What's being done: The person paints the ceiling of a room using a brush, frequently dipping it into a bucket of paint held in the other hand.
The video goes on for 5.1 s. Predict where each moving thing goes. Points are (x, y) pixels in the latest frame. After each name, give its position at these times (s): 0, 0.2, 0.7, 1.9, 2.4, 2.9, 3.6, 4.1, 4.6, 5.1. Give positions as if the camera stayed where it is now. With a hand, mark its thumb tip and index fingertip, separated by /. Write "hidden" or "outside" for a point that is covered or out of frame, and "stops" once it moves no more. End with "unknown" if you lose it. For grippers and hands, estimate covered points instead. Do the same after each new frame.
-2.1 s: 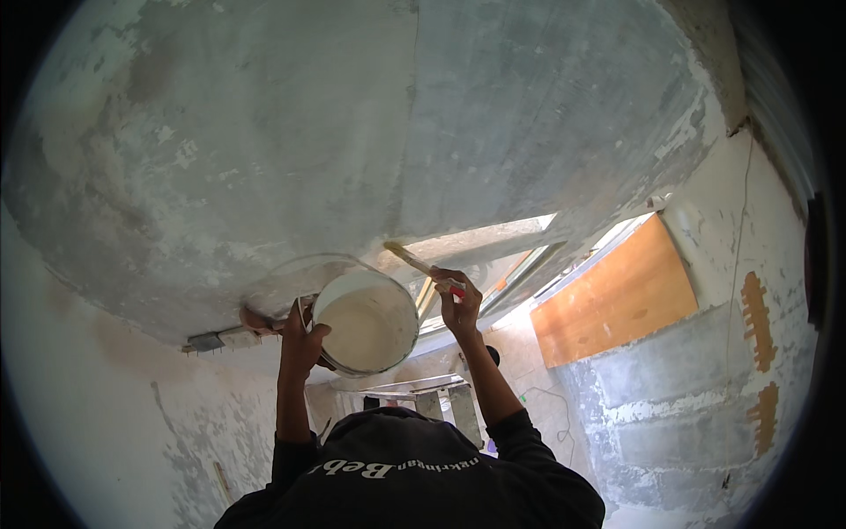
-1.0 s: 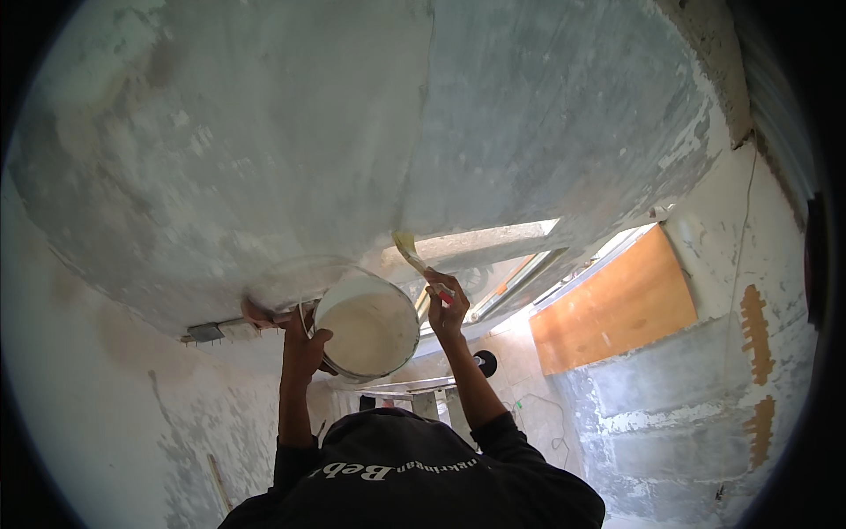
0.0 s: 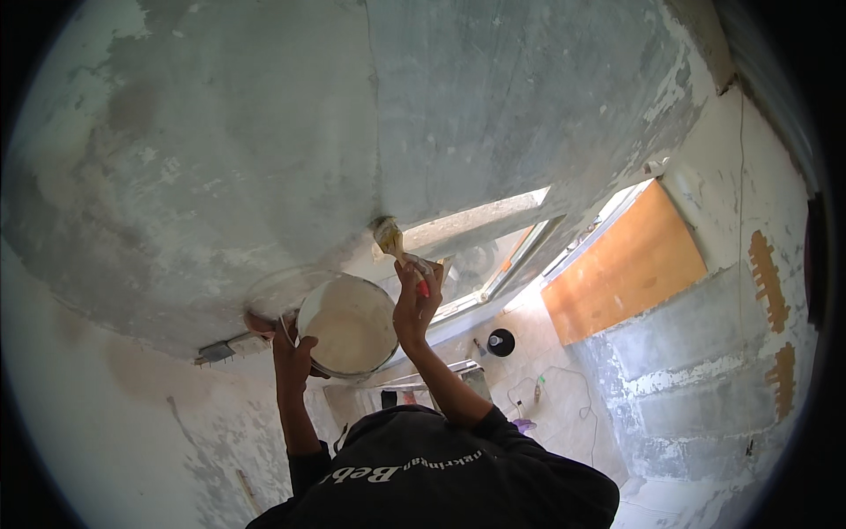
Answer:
paintbrush with red-tipped wooden handle: (400, 257) (414, 244) (420, 276) (413, 263) (428, 178) (409, 274) (419, 170) (408, 276) (409, 180) (417, 252)
right hand: (410, 267)/(404, 258) (434, 262)/(426, 256) (435, 283)/(430, 276) (431, 267)/(424, 261) (459, 195)/(442, 187) (418, 283)/(411, 279) (441, 199)/(434, 195) (417, 286)/(409, 283) (430, 192)/(415, 186) (434, 262)/(422, 260)

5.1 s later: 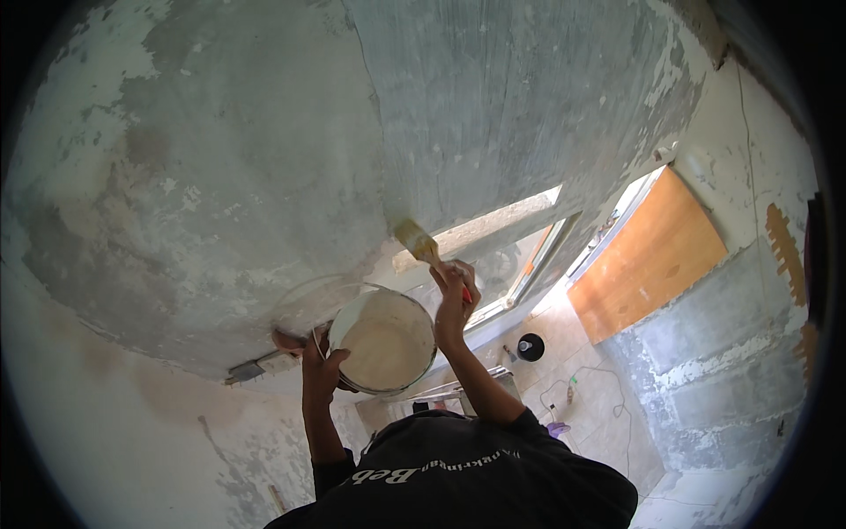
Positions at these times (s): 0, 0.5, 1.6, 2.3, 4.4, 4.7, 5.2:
white plastic paint bucket: (382, 341) (402, 346) (426, 361) (413, 347) (422, 339) (409, 330) (382, 302)
paintbrush with red-tipped wooden handle: (435, 261) (441, 366) (478, 376) (413, 363) (437, 334) (443, 299) (447, 43)
left hand: (346, 355)/(335, 323) (361, 351)/(352, 315) (369, 368)/(358, 369) (380, 382)/(357, 375) (383, 376)/(367, 375) (366, 370)/(354, 368) (307, 338)/(304, 333)
right hand: (452, 269)/(441, 268) (445, 352)/(444, 359) (506, 360)/(490, 366) (407, 366)/(426, 364) (444, 302)/(442, 313) (463, 266)/(454, 278) (492, 30)/(473, 21)

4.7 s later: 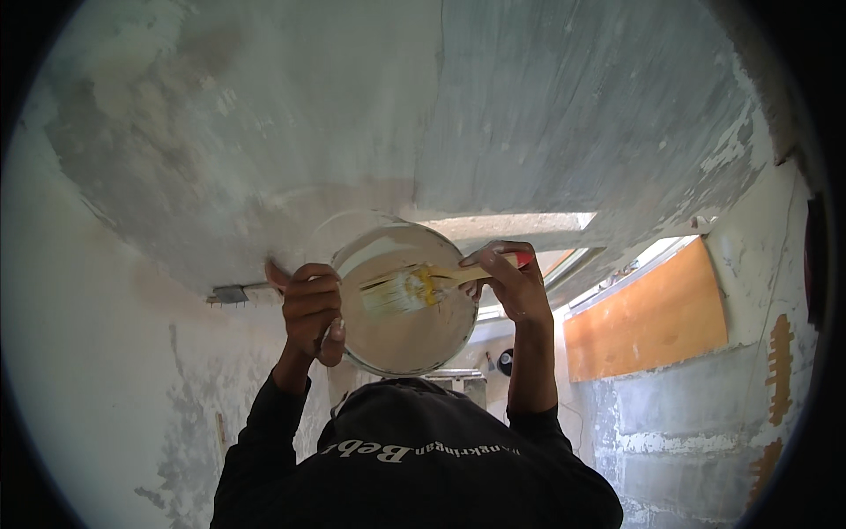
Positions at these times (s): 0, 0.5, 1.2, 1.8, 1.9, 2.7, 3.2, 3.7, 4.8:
white plastic paint bucket: (403, 299) (385, 258) (384, 278) (391, 282) (394, 280) (388, 285) (395, 292) (394, 296) (390, 299)
paintbrush with red-tipped wooden handle: (447, 279) (533, 19) outside outside outside (475, 133) outside outside outside
left hand: (346, 324)/(335, 319) (295, 269)/(296, 265) (316, 283)/(306, 288) (332, 278)/(315, 287) (335, 280)/(317, 287) (330, 288)/(312, 293) (339, 293)/(321, 299) (337, 302)/(322, 303) (325, 303)/(307, 306)
right hand: (478, 252)/(466, 261) (581, 20)/(564, 8) outside outside outside (477, 161)/(484, 134) outside (484, 10)/(500, 1) unknown

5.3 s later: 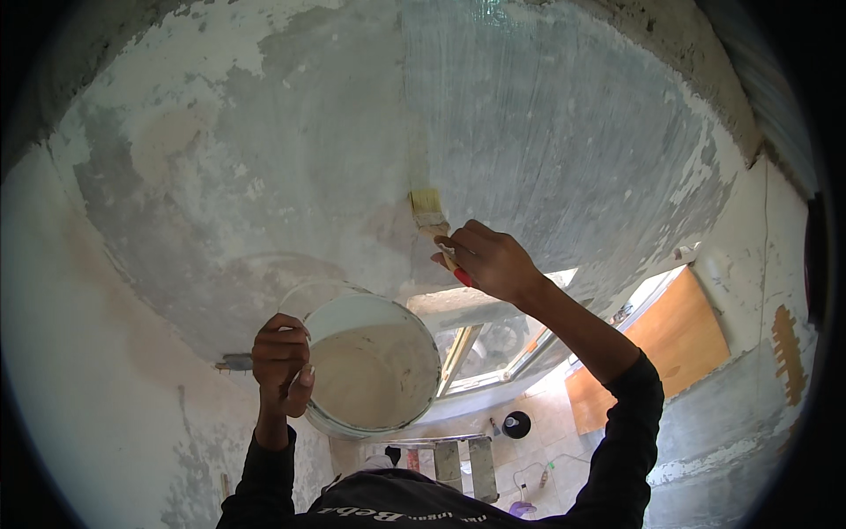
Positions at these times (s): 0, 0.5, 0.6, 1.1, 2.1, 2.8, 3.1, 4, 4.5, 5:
white plastic paint bucket: (369, 365) (387, 361) (388, 361) (381, 354) (384, 345) (383, 349) (381, 350) (376, 348) stops
paintbrush with red-tipped wooden handle: (442, 238) (459, 43) (441, 12) (433, 196) (449, 152) (434, 175) (413, 36) (437, 241) (575, 33) (427, 181)
left hand: (315, 370)/(300, 374) (331, 365)/(312, 363) (327, 363)/(310, 362) (325, 359)/(309, 361) (318, 354)/(311, 359) (316, 356)/(307, 358) (318, 354)/(307, 359) (313, 355)/(308, 357) (310, 359)/(305, 361) (308, 357)/(304, 354)
right hand: (442, 259)/(445, 242) (461, 49)/(477, 45) (459, 5)/(482, 4) (435, 225)/(443, 214) (451, 184)/(455, 166) (427, 179)/(448, 174) (439, 15)/(453, 8) (441, 246)/(443, 234) outside (431, 205)/(445, 198)

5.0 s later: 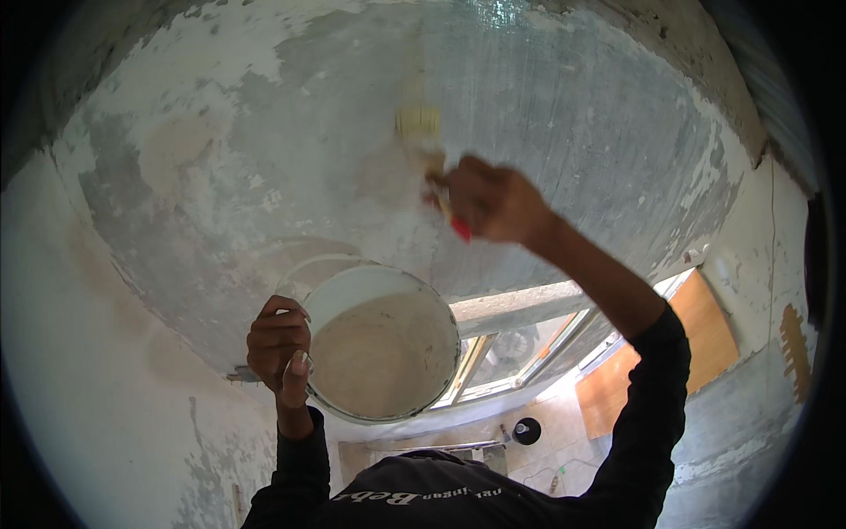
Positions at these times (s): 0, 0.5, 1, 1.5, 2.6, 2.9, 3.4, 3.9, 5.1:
white plastic paint bucket: (382, 343) (388, 350) (384, 346) (371, 345) (362, 342) (369, 340) (367, 340) (377, 347) (374, 348)
paintbrush with red-tipped wooden handle: (435, 175) (443, 191) (440, 41) (435, 229) (419, 224) (434, 97) (422, 149) (448, 259) (456, 252)
left hand: (308, 355)/(305, 352) (315, 356)/(304, 357) (312, 350)/(306, 351) (305, 347)/(295, 352) (295, 341)/(289, 347) (301, 339)/(296, 343) (300, 338)/(296, 342) (315, 340)/(307, 344) (313, 340)/(305, 348)
right hand: (440, 199)/(454, 192) (443, 202)/(442, 185) (436, 49)/(430, 20) (440, 245)/(436, 220) (426, 236)/(428, 217) (440, 113)/(434, 91) (439, 174)/(433, 152) (450, 271)/(454, 260) (458, 263)/(456, 247)

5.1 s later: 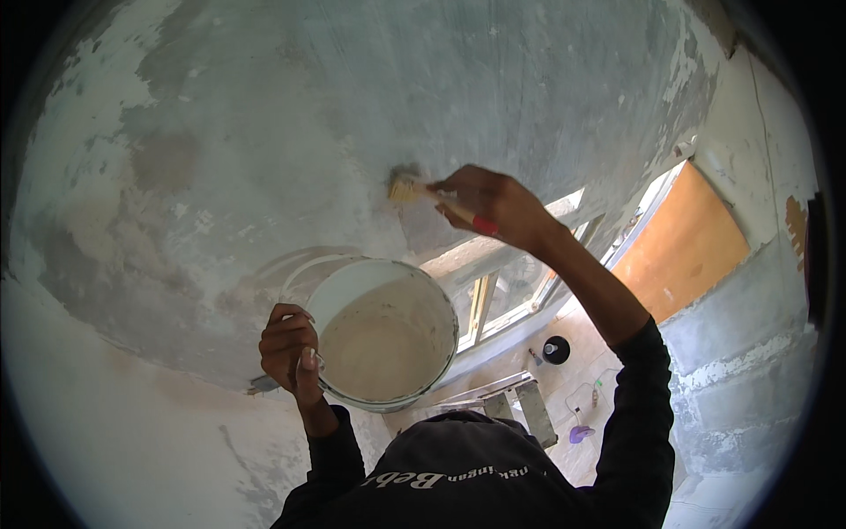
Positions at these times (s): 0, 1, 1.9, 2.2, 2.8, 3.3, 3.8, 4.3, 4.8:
white plastic paint bucket: (382, 333) (382, 332) (404, 344) (404, 344) (407, 348) (410, 355) (417, 356) stops
paintbrush with red-tipped wooden handle: (440, 202) (430, 224) (443, 249) (444, 182) (445, 244) (442, 211) (440, 231) (434, 207) (442, 240)
left hand: (316, 348)/(312, 354) (322, 348)/(315, 357) (365, 372)/(356, 381) (366, 373)/(358, 381) (375, 374)/(368, 386) (378, 379)/(371, 390) (385, 380)/(376, 388) (384, 380)/(377, 394) (383, 386)/(375, 401)
right hand: (446, 214)/(439, 197) (437, 238)/(429, 221) (454, 254)/(443, 238) (455, 194)/(450, 181) (458, 244)/(453, 232) (456, 221)/(455, 209) (451, 230)/(442, 221) (447, 220)/(444, 206) (449, 242)/(443, 235)

